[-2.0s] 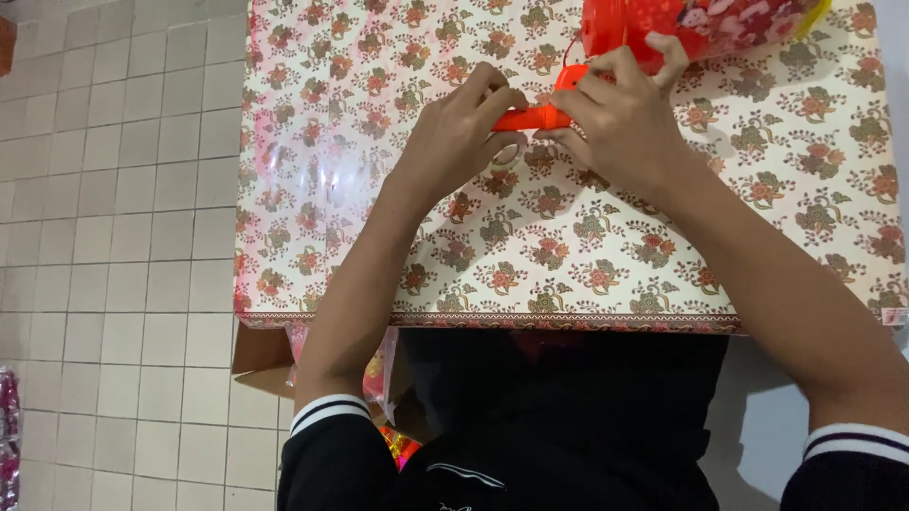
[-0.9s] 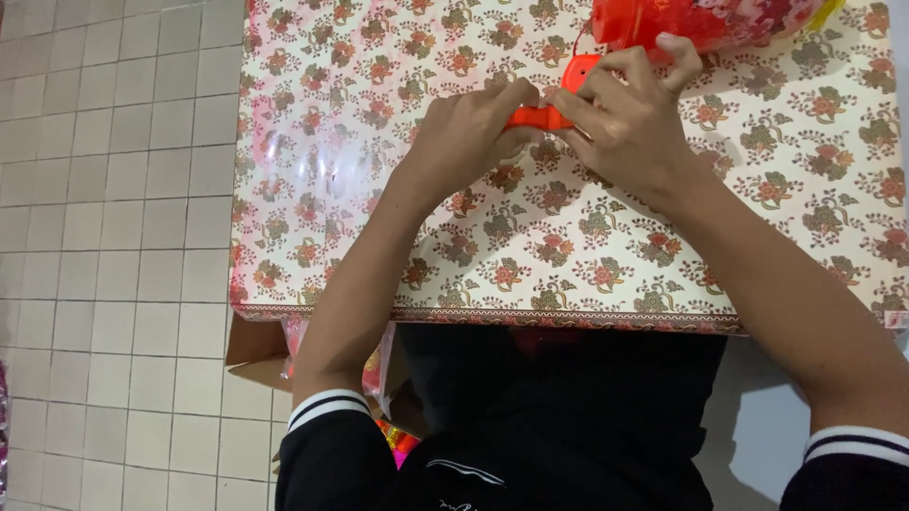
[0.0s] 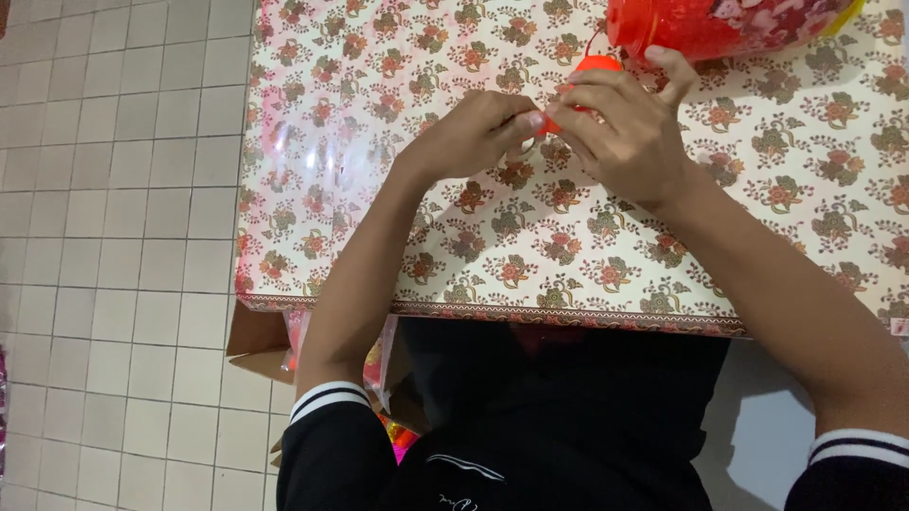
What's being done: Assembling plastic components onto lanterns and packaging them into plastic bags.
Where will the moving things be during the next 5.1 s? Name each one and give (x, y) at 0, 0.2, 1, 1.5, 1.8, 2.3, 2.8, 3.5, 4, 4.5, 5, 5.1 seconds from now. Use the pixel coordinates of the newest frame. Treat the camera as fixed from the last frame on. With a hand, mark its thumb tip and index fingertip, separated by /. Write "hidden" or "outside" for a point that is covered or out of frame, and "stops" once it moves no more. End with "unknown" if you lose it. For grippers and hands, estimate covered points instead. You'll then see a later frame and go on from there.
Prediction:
red printed lantern with yellow fringe and heart-shaped hanger: (729, 24) (729, 23) (729, 28) (727, 31) (727, 27) (733, 32) (732, 29) (740, 18) (737, 15) (737, 8) outside (734, 0)
orange plastic handle tube: (520, 125) (514, 124) (457, 93) (522, 124) (521, 119) (487, 92) (468, 78) (485, 96) (496, 119) (511, 115) (532, 126) (532, 126)
blue and white battery: hidden (540, 112) (521, 139) (517, 135) (515, 133) (515, 133) (515, 133) (515, 133) (515, 133) hidden hidden hidden
blue and white battery: hidden hidden hidden hidden hidden (541, 100) (529, 143) (520, 141) stops
left hand: (543, 120)/(527, 147) (525, 103)/(521, 129) (471, 92)/(470, 96) (545, 124)/(532, 115) (537, 119)/(535, 111) (508, 98)/(510, 89) (484, 85)/(480, 63) (503, 104)/(500, 88) (509, 121)/(498, 118) (525, 124)/(519, 118) (530, 142)/(553, 117) (534, 139)/(557, 106)
right hand: (545, 107)/(549, 116) (565, 103)/(567, 102) (545, 140)/(542, 119) (538, 144)/(549, 118) (543, 132)/(553, 113) (557, 112)/(565, 104) (549, 149)/(561, 136) (543, 151)/(550, 131) (538, 148)/(537, 132) (543, 138)/(560, 91) (555, 132)/(562, 98) (554, 131)/(562, 100)

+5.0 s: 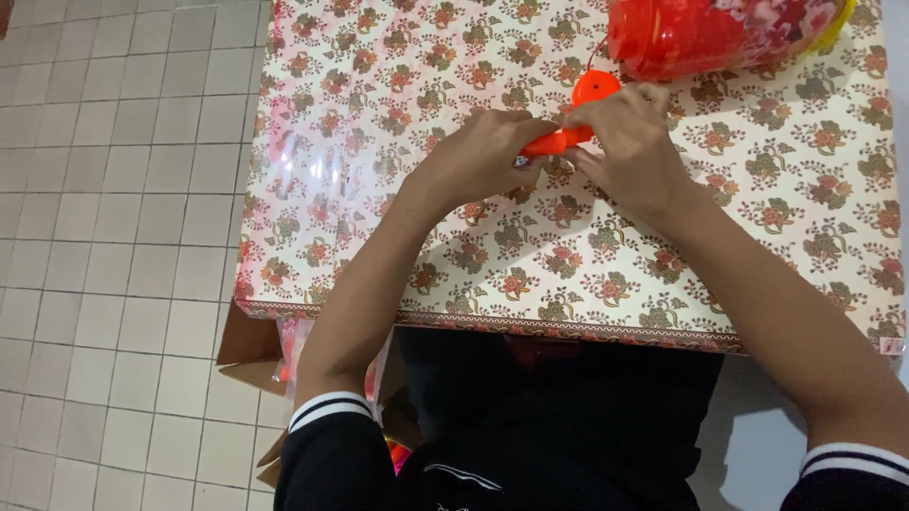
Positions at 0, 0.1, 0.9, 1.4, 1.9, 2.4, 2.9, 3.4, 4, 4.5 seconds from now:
orange plastic handle tube: (537, 145) (537, 144) (537, 138) (538, 142) (537, 127) (532, 143) (540, 134) (540, 134) (536, 124) (539, 125)
left hand: (534, 159)/(557, 137) (538, 156)/(561, 126) (550, 147)/(551, 144) (547, 151)/(557, 144) (550, 143)/(538, 118) (553, 159)/(548, 144) (554, 147)/(559, 128) (557, 146)/(558, 122) (547, 131)/(538, 112) (548, 131)/(542, 111)
right hand: (559, 150)/(566, 119) (557, 150)/(566, 120) (559, 143)/(560, 124) (561, 154)/(561, 133) (565, 138)/(575, 121) (560, 148)/(569, 151) (559, 149)/(564, 123) (561, 140)/(565, 111) (561, 130)/(573, 106) (564, 134)/(572, 108)

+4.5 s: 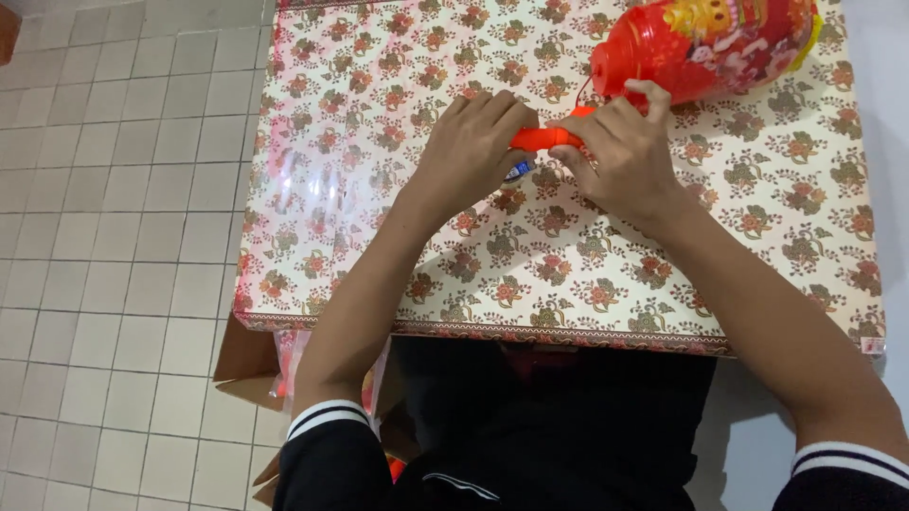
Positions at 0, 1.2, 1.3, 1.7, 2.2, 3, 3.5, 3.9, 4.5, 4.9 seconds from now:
red printed lantern with yellow fringe and heart-shaped hanger: (706, 47) (707, 49) (708, 49) (704, 42) (710, 50) (643, 53) (587, 76) (585, 65) (571, 64) (582, 71)
orange plastic handle tube: (525, 139) (537, 140) (535, 137) (540, 138) (518, 110) (492, 98) (494, 119) (497, 122) (473, 116) (463, 93)
left hand: (534, 144)/(528, 126) (536, 144)/(545, 122) (540, 147)/(546, 113) (545, 146)/(541, 129) (523, 122)/(527, 82) (526, 123)/(515, 88) (533, 128)/(525, 104) (543, 134)/(538, 54) (524, 119)/(505, 97) (529, 125)/(508, 78)
right hand: (548, 147)/(555, 122) (564, 139)/(570, 134) (559, 140)/(570, 127) (565, 133)/(565, 132) (606, 94)/(633, 30) (593, 90)/(687, 23) (600, 165)/(643, 77) (634, 122)/(645, 93) (545, 166)/(633, 72) (545, 178)/(586, 106)

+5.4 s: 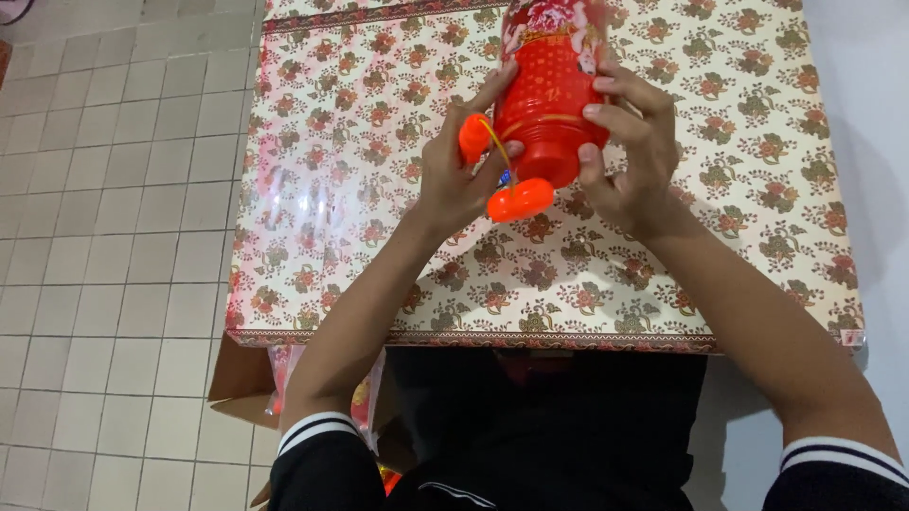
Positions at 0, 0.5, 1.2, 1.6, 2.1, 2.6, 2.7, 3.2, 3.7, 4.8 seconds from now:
red printed lantern with yellow fringe and heart-shaped hanger: (554, 80) (552, 76) (532, 87) (514, 84) (522, 87) (527, 86) (522, 86) (614, 106) (504, 84) (451, 67)
orange plastic handle tube: (473, 142) (505, 166) (499, 138) (427, 114) (437, 131) (461, 148) (437, 136) (494, 144) (426, 104) (398, 115)
left hand: (515, 139)/(503, 86) (523, 153)/(523, 150) (552, 171)/(506, 70) (480, 125)/(463, 55) (488, 143)/(468, 66) (515, 157)/(495, 75) (493, 147)/(479, 69) (541, 193)/(515, 104) (463, 121)/(424, 80) (441, 121)/(415, 85)
right hand: (588, 136)/(593, 107) (613, 122)/(600, 67) (581, 157)/(595, 113) (538, 159)/(577, 97) (540, 165)/(582, 100) (572, 159)/(589, 116) (559, 162)/(579, 109) (592, 160)/(692, 91) (530, 201)/(576, 140) (529, 182)/(558, 145)

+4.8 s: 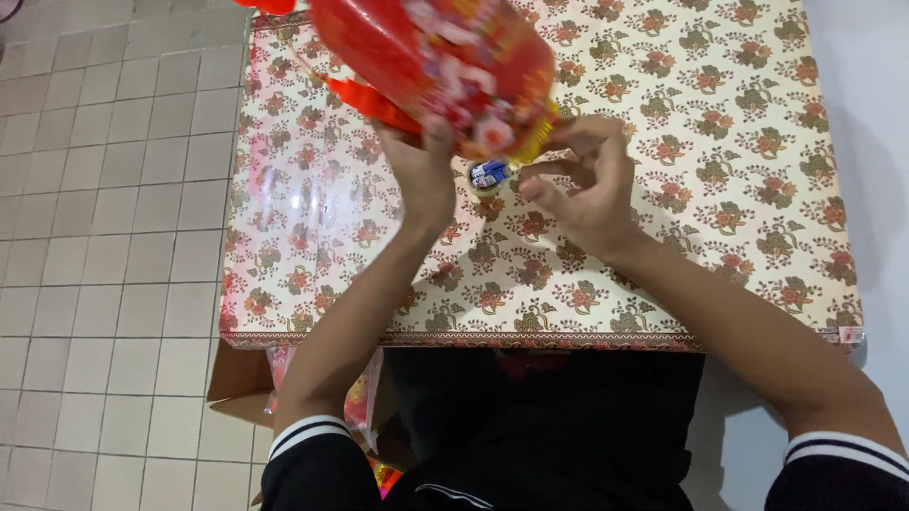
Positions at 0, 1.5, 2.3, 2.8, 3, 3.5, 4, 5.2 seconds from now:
red printed lantern with yellow fringe and heart-shaped hanger: (443, 64) (460, 71) (440, 67) (455, 67) (438, 59) (453, 65) (420, 54) (416, 58)
orange plastic handle tube: (389, 114) (413, 123) (396, 120) (407, 120) (395, 113) (407, 121) (379, 110) (378, 117)
left hand: (434, 121)/(407, 83) (466, 122)/(416, 90) (441, 112)/(408, 93) (461, 119)/(407, 89) (449, 106)/(396, 80) (466, 118)/(407, 84) (429, 105)/(386, 81) (412, 112)/(380, 92)
right hand: (525, 182)/(554, 143) (535, 138)/(574, 100) (530, 152)/(537, 152) (535, 150)/(524, 145) (526, 156)/(519, 171) (513, 165)/(507, 185) (509, 178)/(540, 136) (498, 188)/(510, 198)

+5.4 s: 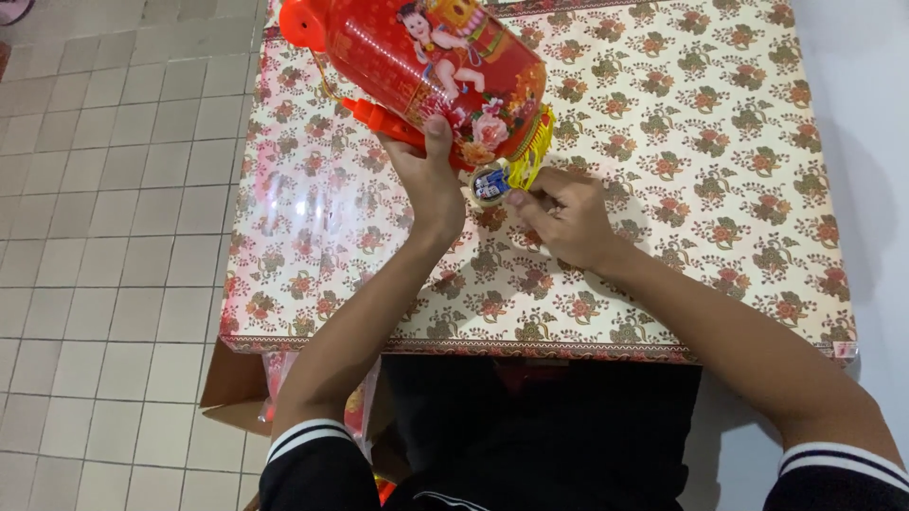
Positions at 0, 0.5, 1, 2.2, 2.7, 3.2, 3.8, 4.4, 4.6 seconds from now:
red printed lantern with yellow fringe and heart-shaped hanger: (440, 74) (455, 74) (461, 72) (475, 78) (468, 81) stops
orange plastic handle tube: (398, 129) (411, 129) (412, 126) (431, 132) (425, 134) (428, 139) (430, 141) (423, 135) (429, 140)
left hand: (434, 122)/(398, 99) (454, 122)/(410, 95) (458, 114)/(410, 88) (481, 126)/(421, 101) (475, 120)/(425, 100) (478, 127)/(436, 110) (477, 127)/(434, 107) (476, 133)/(425, 107) (494, 145)/(430, 113)
right hand: (512, 189)/(520, 207) (533, 195)/(535, 206) (518, 193)/(534, 209) (518, 180)/(551, 209) (530, 172)/(577, 136) (524, 176)/(582, 129) (524, 177)/(574, 135) (531, 178)/(570, 136) (536, 170)/(570, 135)

